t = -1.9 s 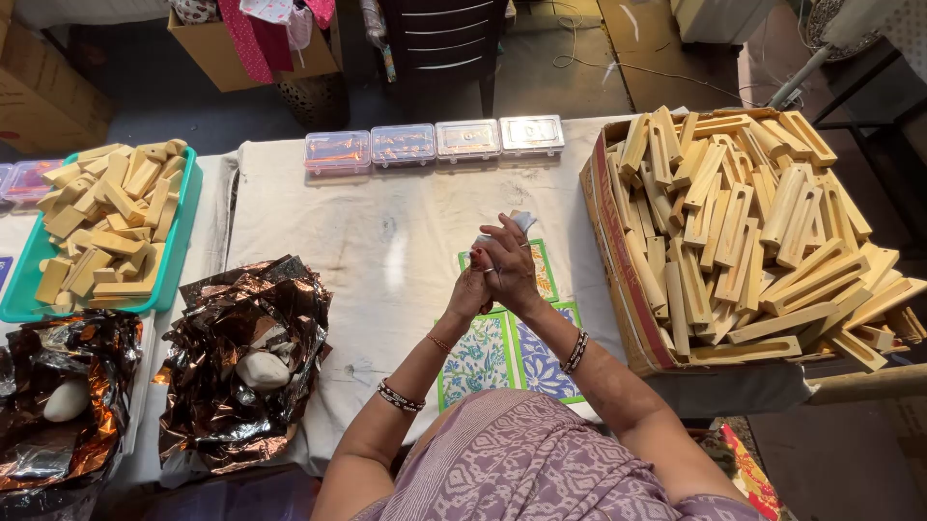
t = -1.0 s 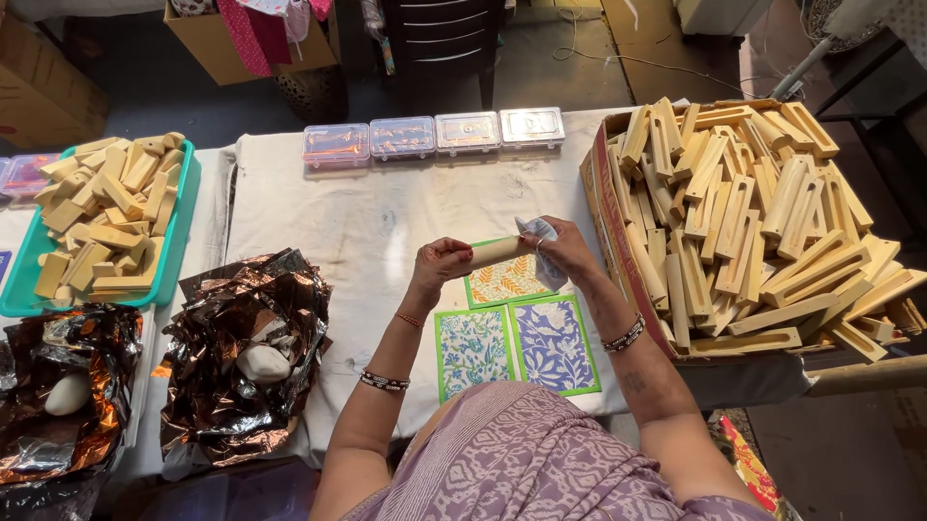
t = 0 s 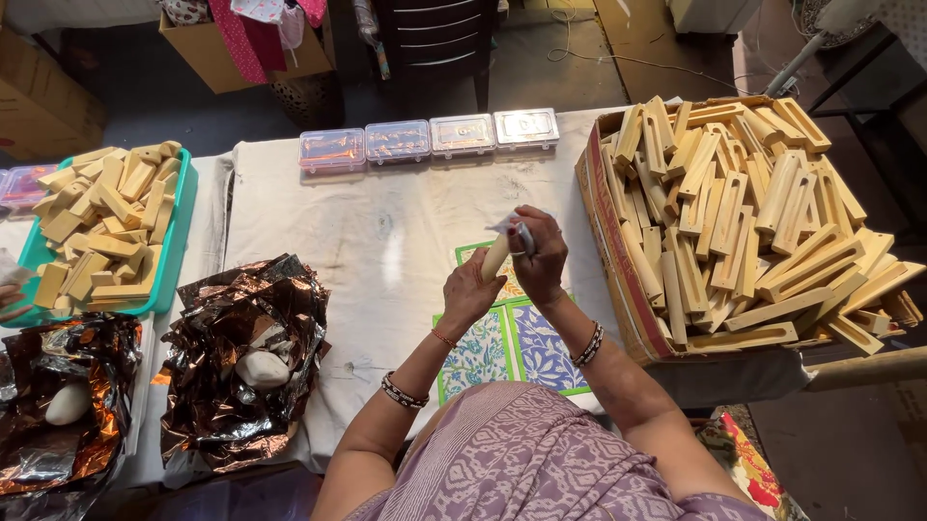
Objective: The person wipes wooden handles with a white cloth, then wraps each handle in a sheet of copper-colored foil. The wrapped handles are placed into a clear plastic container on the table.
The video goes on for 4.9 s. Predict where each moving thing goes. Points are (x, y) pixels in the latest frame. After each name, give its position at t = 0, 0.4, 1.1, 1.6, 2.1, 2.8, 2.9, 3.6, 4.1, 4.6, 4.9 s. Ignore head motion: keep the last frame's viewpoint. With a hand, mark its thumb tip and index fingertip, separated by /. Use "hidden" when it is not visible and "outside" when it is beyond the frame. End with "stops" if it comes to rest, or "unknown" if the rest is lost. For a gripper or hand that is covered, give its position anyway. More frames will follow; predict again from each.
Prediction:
white cloth: (514, 232) (540, 213) (529, 246) (555, 241) (494, 249) (528, 245) (533, 229) (727, 219) (726, 225) (675, 227) (557, 275)
grooved wooden handle: (497, 255) (515, 254) (490, 234) (504, 252) (518, 250) (524, 251) (521, 263) (485, 285) (481, 292) stops
left hand: (507, 277)/(494, 251) (515, 270)/(508, 268) (487, 249)/(494, 246) (476, 255)/(476, 242) (520, 286)/(513, 282) (493, 250)/(507, 281) (509, 254)/(518, 280) (481, 301)/(472, 286) (461, 302)/(452, 289) (481, 276)/(456, 242) (519, 292)/(519, 275)
right hand: (509, 226)/(515, 223) (557, 187)/(544, 210) (547, 216)/(528, 226) (537, 239)/(537, 234) (486, 264)/(491, 249) (502, 257)/(503, 253) (521, 229)/(524, 228) (713, 223)/(728, 219) (712, 234)/(729, 235) (667, 231)/(671, 222) (559, 281)/(551, 273)

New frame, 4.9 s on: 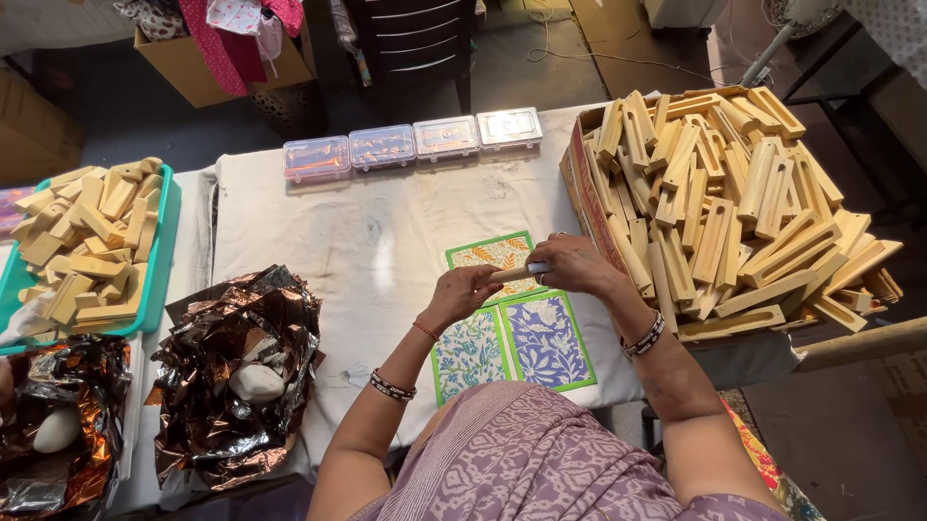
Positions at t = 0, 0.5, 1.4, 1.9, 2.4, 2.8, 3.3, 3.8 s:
white cloth: (537, 269) (487, 251) (488, 225) (530, 191) (510, 202) (511, 211) (505, 266) (537, 214)
grooved wooden handle: (510, 274) (501, 238) (474, 270) (486, 246) (492, 259) (490, 262) (449, 235) (497, 267)
left hand: (502, 288)/(501, 272) (477, 262)/(487, 273) (483, 283)/(469, 265) (473, 265)/(480, 269) (478, 266)/(489, 280) (478, 267)/(489, 275) (467, 257)/(450, 233) (498, 301)/(498, 295)
right hand: (540, 275)/(532, 268) (470, 259)/(466, 254) (475, 239)/(469, 224) (517, 184)/(517, 183) (506, 196)/(505, 189) (504, 205)/(501, 197) (491, 254)/(489, 252) (509, 222)/(517, 220)

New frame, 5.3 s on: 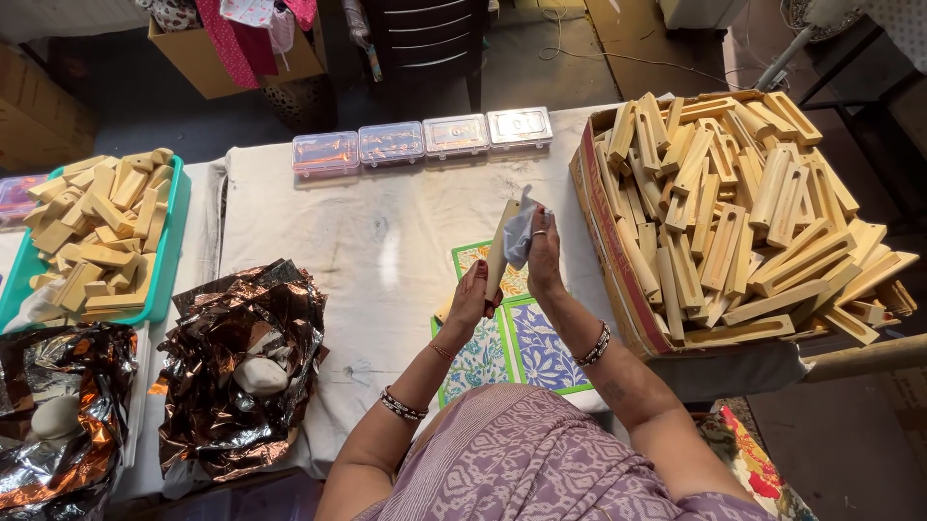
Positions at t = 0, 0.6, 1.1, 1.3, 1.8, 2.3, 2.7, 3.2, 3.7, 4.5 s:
white cloth: (520, 232) (532, 236) (547, 244) (538, 227) (525, 223) (534, 225) (505, 272) (525, 232) (553, 228) (565, 273)
grooved wooden handle: (500, 252) (481, 245) (503, 266) (507, 272) (503, 275) (504, 274) (479, 234) (506, 280) (513, 286) (478, 289)
left hand: (483, 259)/(497, 277) (480, 265)/(493, 267) (481, 271)/(480, 261) (519, 305)/(513, 286) (515, 296)/(503, 281) (488, 265)/(511, 268) (481, 259)/(483, 247) (518, 308)/(515, 290) (512, 305)/(512, 301) (466, 314)/(450, 301)
right hand: (544, 213)/(529, 209) (534, 227)/(530, 223) (532, 254)/(529, 242) (524, 234)/(527, 224) (515, 218)/(522, 216) (524, 223)/(528, 215) (487, 270)/(493, 256) (513, 233)/(524, 226) (541, 221)/(555, 232) (549, 275)/(563, 278)

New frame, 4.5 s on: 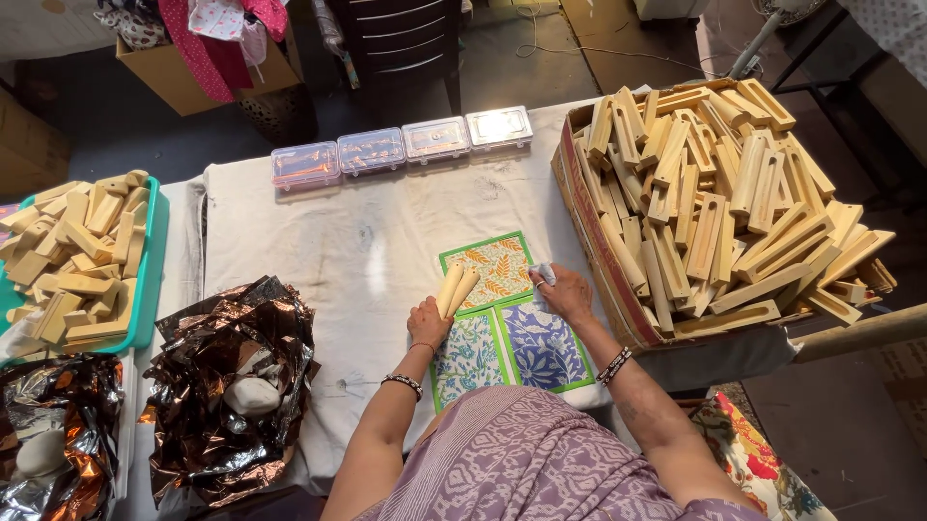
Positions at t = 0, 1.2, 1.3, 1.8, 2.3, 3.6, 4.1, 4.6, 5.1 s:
white cloth: (542, 274) (535, 331) stops
grooved wooden handle: (449, 289) (452, 256) (451, 254) (463, 245) (467, 316) (448, 233) (461, 266) (465, 312) (444, 274)
grooved wooden handle: (462, 292) (475, 249) (470, 254) (470, 245) (470, 312) (453, 228) (469, 264) (471, 311) (451, 274)
left hand: (451, 319)/(435, 306) (456, 270)/(455, 256) (452, 267)/(449, 251) (464, 270)/(457, 248) (451, 323)/(437, 296) (453, 239)/(446, 214) (472, 279)/(469, 242) (479, 316)/(469, 301) (452, 262)/(448, 258)
right hand: (529, 274)/(544, 276) (486, 258)/(476, 253) (483, 262)/(472, 255) (476, 267)/(461, 267) (498, 321)/(490, 304) (465, 252)/(460, 232) (465, 287)/(458, 261) (471, 324)/(469, 301) (471, 258)/(470, 237)

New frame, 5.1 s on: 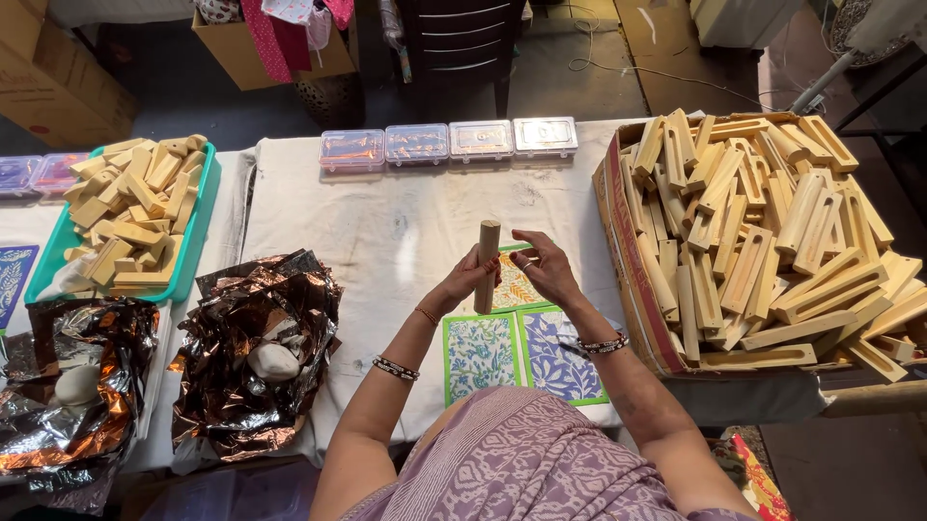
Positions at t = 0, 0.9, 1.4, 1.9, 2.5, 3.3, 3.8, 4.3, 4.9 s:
white cloth: (577, 331) (577, 331) (588, 262) (547, 237) (550, 234) (524, 274) (528, 266) (516, 264) (516, 297)
grooved wooden handle: (484, 266) (500, 242) (503, 243) (529, 273) (547, 264) (544, 250) (526, 279) (517, 254) (502, 279)
grooved wooden handle: (491, 266) (507, 245) (510, 246) (533, 274) (554, 267) (550, 250) (531, 281) (521, 250) (507, 279)
left hand: (494, 254)/(490, 251) (488, 262)/(494, 273) (490, 257)/(495, 273) (524, 279)/(520, 295) (520, 276)/(546, 293) (529, 304)/(524, 296) (525, 325)/(511, 318) (528, 301)/(515, 281) (502, 299)/(501, 285)
right hand: (514, 253)/(515, 232) (550, 253)/(555, 232) (575, 272)/(579, 259) (528, 248)/(530, 248) (588, 230)/(559, 218) (505, 296)/(506, 277) (513, 275)/(514, 268) (518, 252)/(514, 249) (531, 304)/(523, 283)

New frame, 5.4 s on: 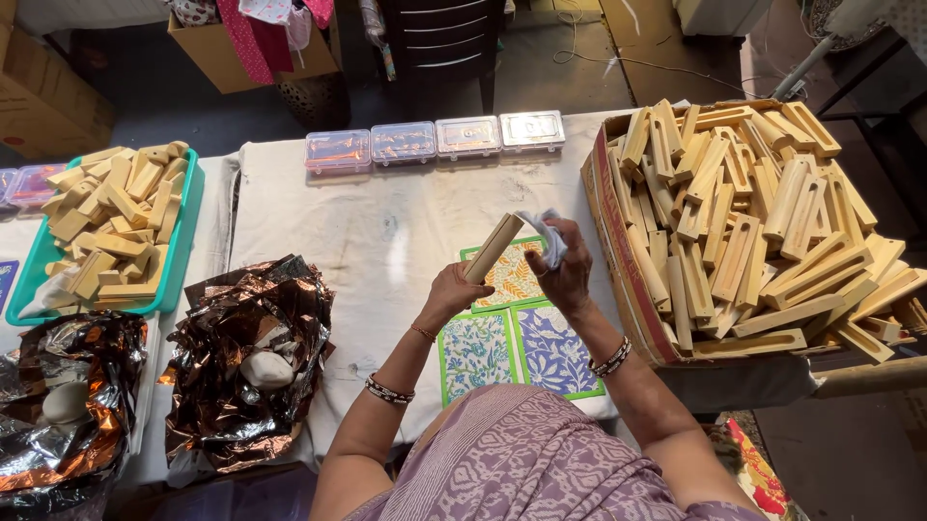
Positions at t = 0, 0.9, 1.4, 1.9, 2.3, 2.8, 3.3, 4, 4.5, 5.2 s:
white cloth: (546, 237) (556, 247) (585, 306) stops
grooved wooden handle: (490, 247) (529, 275) (487, 256) (486, 276) (518, 295) (527, 295) (531, 298) (531, 297) (532, 298) (541, 272)
grooved wooden handle: (495, 252) (534, 277) (493, 257) (492, 277) (523, 294) (532, 294) (537, 297) (537, 296) (538, 298) (545, 274)
copper foil sheet: hidden hidden hidden hidden hidden hidden hidden (246, 319) (366, 213) (483, 239)
left hand: (493, 289)/(480, 286) (532, 322)/(523, 310) (497, 298)/(484, 294) (498, 320)/(489, 317) (375, 280)/(363, 276) (295, 328)/(281, 336) (287, 335)/(281, 340) (241, 318)/(241, 327) (327, 218)/(339, 211) (451, 223)/(449, 227)
right hand: (522, 248)/(544, 225) (571, 225)/(555, 233) (554, 290)/(585, 265) (486, 280)/(480, 277) (517, 310)/(520, 290) (521, 305)/(536, 295) (524, 301)/(535, 295) (524, 300)/(534, 293) (526, 301)/(535, 297) (535, 273)/(531, 273)

